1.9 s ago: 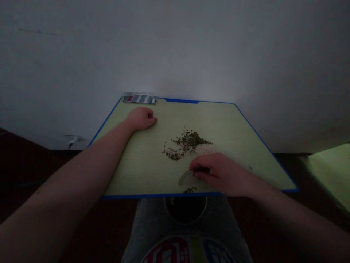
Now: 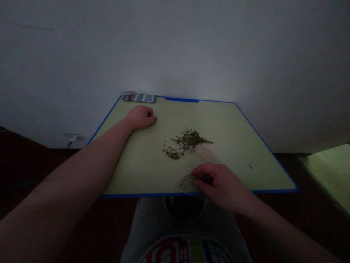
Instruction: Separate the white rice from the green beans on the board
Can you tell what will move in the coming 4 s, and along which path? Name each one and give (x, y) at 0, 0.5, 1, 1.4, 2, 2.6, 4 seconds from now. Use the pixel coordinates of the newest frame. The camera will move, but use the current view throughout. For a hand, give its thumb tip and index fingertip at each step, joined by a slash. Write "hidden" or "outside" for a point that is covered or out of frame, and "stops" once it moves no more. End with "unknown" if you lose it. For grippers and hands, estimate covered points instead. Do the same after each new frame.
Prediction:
clear plastic protractor: (190, 183) (202, 178) (172, 174) (176, 170) (186, 174) (188, 170) (185, 168)
right hand: (197, 182)/(190, 182) (213, 182)/(202, 179) (172, 189)/(164, 180) (178, 184)/(169, 173) (194, 189)/(180, 179) (196, 179)/(184, 173) (194, 175)/(183, 170)

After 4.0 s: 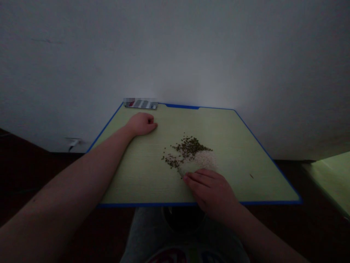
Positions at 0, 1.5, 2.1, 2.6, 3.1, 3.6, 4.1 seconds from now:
small cluster of green beans: hidden hidden hidden (176, 172) (175, 173) (173, 173) (175, 183)
right hand: (193, 184)/(182, 179) (191, 185)/(180, 180) (191, 182)/(180, 178) (189, 182)/(179, 178) (187, 186)/(176, 183) (185, 179)/(174, 176) (187, 176)/(179, 178)

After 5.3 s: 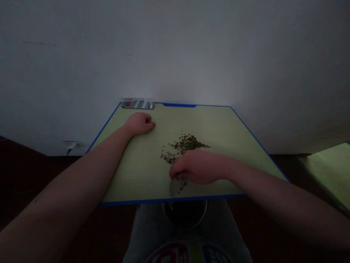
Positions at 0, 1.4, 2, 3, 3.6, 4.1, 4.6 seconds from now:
clear plastic protractor: (177, 186) (173, 185) (184, 188) (173, 177) (182, 174) (179, 174) (190, 171)
small cluster of green beans: (182, 187) (180, 196) hidden hidden hidden hidden hidden
right hand: (180, 176)/(172, 183) (178, 177)/(167, 176) (190, 185)/(179, 182) (178, 195)/(168, 184) (190, 190)/(179, 179) (188, 191)/(175, 179) (200, 186)/(187, 175)

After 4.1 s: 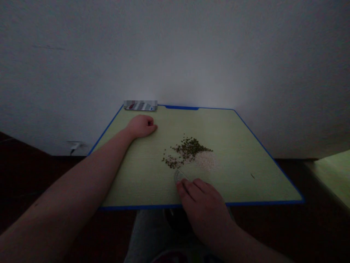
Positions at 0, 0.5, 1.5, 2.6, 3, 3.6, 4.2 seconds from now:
clear plastic protractor: (180, 179) (192, 176) (183, 177) (175, 177) (175, 179) (176, 178) (175, 183)
right hand: (189, 198)/(177, 184) (202, 193)/(189, 180) (191, 187)/(181, 179) (182, 185)/(174, 179) (181, 186)/(174, 181) (183, 184)/(174, 180) (182, 189)/(173, 185)

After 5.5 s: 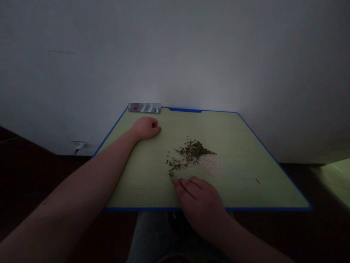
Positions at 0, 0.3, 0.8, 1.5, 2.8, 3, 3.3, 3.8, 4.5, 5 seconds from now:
clear plastic protractor: (176, 180) (185, 178) (184, 184) (199, 177) (204, 180) (203, 178) (200, 185) (185, 177) (209, 179) (193, 180)
right hand: (182, 192)/(173, 183) (193, 193)/(183, 181) (192, 199)/(182, 188) (209, 189)/(197, 180) (213, 189)/(203, 184) (211, 187)/(202, 182) (209, 194)/(198, 188) (192, 189)/(183, 180) (218, 187)/(207, 181) (202, 186)/(191, 181)

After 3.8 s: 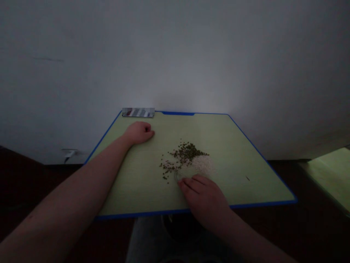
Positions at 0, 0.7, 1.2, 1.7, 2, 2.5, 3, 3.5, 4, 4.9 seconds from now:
clear plastic protractor: (179, 180) (202, 180) (186, 182) (188, 181) (186, 183) (177, 183) (176, 175) (177, 175) (177, 176) (178, 179)
right hand: (186, 191)/(177, 183) (210, 187)/(201, 182) (196, 187)/(185, 183) (195, 186)/(185, 182) (194, 187)/(184, 184) (181, 186)/(173, 184) (179, 178)/(172, 177) (181, 177)/(174, 177) (180, 177)/(172, 177) (183, 180)/(175, 181)

